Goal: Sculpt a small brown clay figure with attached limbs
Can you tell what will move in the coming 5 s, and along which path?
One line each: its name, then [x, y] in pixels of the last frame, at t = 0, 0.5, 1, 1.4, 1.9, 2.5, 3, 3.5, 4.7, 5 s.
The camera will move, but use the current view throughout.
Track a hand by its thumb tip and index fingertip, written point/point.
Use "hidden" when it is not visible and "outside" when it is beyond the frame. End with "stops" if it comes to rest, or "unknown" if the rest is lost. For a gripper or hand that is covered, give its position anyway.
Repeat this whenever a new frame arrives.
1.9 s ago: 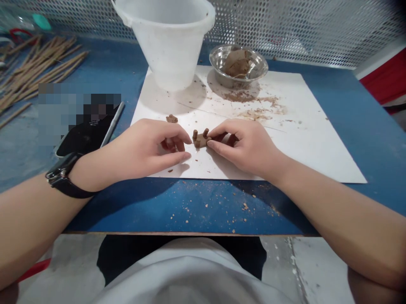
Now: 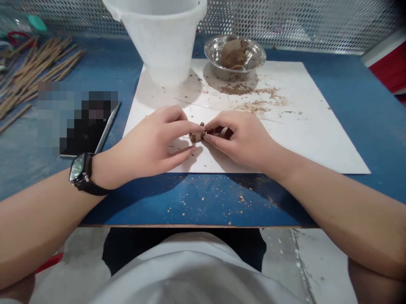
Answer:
right hand: [205, 138]/[200, 137] [207, 136]/[201, 136] [207, 132]/[205, 131] [220, 118]/[219, 122] [211, 141]/[207, 147] [210, 142]/[208, 150] [209, 150]/[209, 157] [208, 152]/[210, 156] [202, 158]/[203, 144] [201, 160]/[204, 147]

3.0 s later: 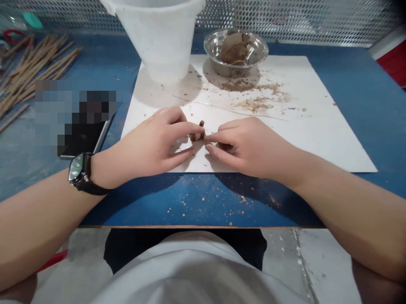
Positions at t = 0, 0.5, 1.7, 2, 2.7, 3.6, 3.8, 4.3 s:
right hand: [209, 149]/[209, 156] [208, 151]/[210, 155] [202, 158]/[203, 143] [201, 159]/[204, 146] [202, 160]/[204, 149] [207, 153]/[215, 153] [208, 152]/[215, 151] [208, 152]/[210, 147]

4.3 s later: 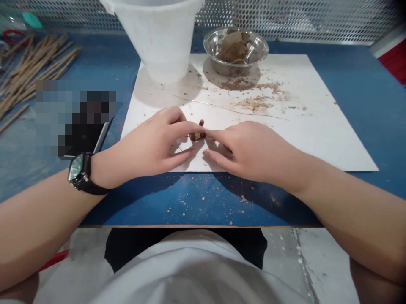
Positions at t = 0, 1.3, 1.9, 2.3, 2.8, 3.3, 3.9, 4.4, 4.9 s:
left hand: [197, 150]/[209, 138] [197, 140]/[201, 115] [192, 144]/[194, 124] [189, 141]/[190, 130] [182, 127]/[184, 114] [179, 127]/[185, 115] [181, 129]/[185, 117] [186, 136]/[190, 122] [193, 144]/[197, 133]
right hand: [208, 151]/[210, 147] [207, 141]/[217, 142] [199, 129]/[190, 102] [195, 132]/[179, 124] [194, 135]/[172, 110] [189, 137]/[173, 116] [192, 141]/[178, 116] [198, 139]/[188, 110] [203, 139]/[191, 115]

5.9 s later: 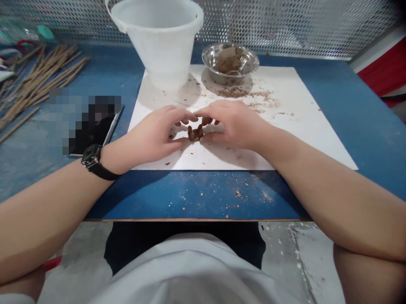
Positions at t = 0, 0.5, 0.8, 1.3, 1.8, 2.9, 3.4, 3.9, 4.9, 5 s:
small brown clay figure: [195, 133] [195, 133] [194, 134] [194, 136] [195, 133] [194, 131] [194, 131] [193, 129] [200, 121] [200, 120]
left hand: [190, 139]/[197, 125] [187, 137]/[184, 130] [184, 139]/[185, 131] [187, 138]/[186, 131] [188, 137]/[190, 128] [187, 138]/[186, 131] [190, 137]/[186, 130] [188, 136]/[189, 126] [188, 120]/[199, 118] [188, 120]/[200, 118]
right hand: [201, 137]/[191, 120] [195, 140]/[183, 122] [189, 136]/[180, 134] [192, 134]/[186, 134] [197, 143]/[184, 114] [200, 133]/[200, 137] [195, 134]/[200, 138] [193, 132]/[199, 135] [187, 108]/[208, 123] [187, 108]/[209, 123]

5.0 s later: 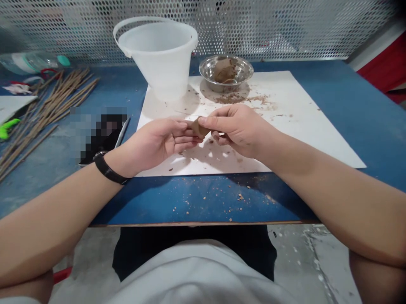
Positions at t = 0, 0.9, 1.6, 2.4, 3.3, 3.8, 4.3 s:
small brown clay figure: [200, 128] [195, 122] [191, 125] [190, 129] [192, 135] stops
left hand: [189, 129]/[199, 126] [202, 132]/[197, 118] [187, 121]/[194, 115] [186, 120]/[191, 128] [188, 135]/[197, 139] stops
right hand: [186, 119]/[208, 130] [191, 106]/[197, 119] [184, 129]/[201, 132] [195, 128]/[193, 123] [196, 140]/[197, 141] [199, 140]/[197, 140] [201, 143]/[197, 143]

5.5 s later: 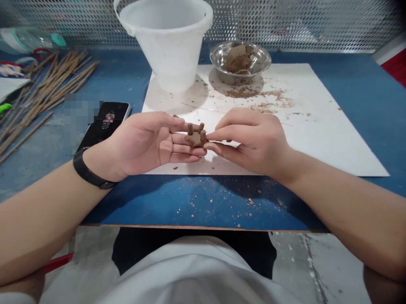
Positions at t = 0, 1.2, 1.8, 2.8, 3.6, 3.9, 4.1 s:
small brown clay figure: [196, 137] [196, 141] [190, 141] [191, 138] [189, 133] stops
left hand: [188, 121]/[201, 131] [198, 146]/[205, 139] [201, 140]/[198, 139] [195, 132]/[193, 135] [188, 123]/[194, 130] [188, 123]/[196, 129] [185, 119]/[192, 122]
right hand: [207, 146]/[206, 150] [205, 148]/[198, 149] [205, 151]/[197, 151] [200, 158]/[190, 148] [203, 158]/[191, 145] [203, 159]/[190, 144] [202, 162]/[189, 140]

